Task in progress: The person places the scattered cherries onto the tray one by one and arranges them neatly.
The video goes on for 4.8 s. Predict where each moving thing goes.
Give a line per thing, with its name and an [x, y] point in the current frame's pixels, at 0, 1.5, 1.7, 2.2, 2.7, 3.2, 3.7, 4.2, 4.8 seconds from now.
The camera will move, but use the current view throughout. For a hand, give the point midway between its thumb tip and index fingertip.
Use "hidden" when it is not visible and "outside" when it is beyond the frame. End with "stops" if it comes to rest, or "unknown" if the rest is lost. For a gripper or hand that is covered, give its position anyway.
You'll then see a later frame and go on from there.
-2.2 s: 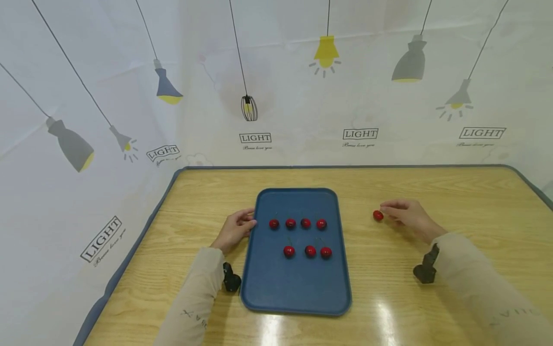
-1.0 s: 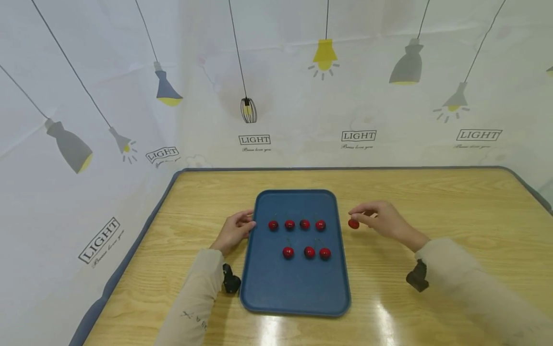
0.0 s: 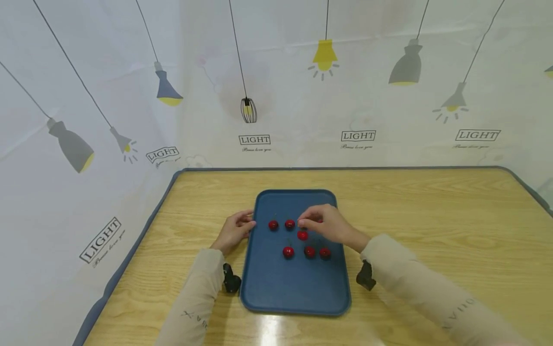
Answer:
red cherry: [302, 235] [288, 238] [282, 237] [273, 240] [271, 251] stops
right hand: [299, 221] [275, 223] [275, 222] [274, 228] [272, 234] stops

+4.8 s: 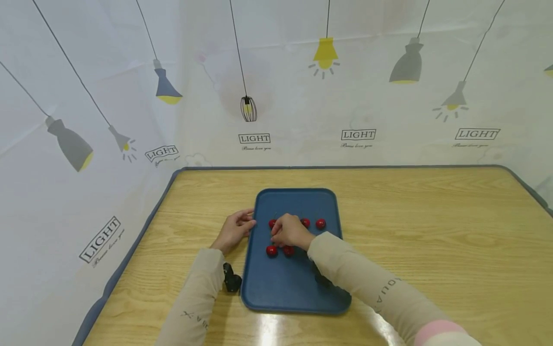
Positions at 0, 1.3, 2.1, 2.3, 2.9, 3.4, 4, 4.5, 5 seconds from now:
right hand: [273, 236] [273, 236] [273, 235] [275, 231] [296, 229] [311, 232] [308, 234] stops

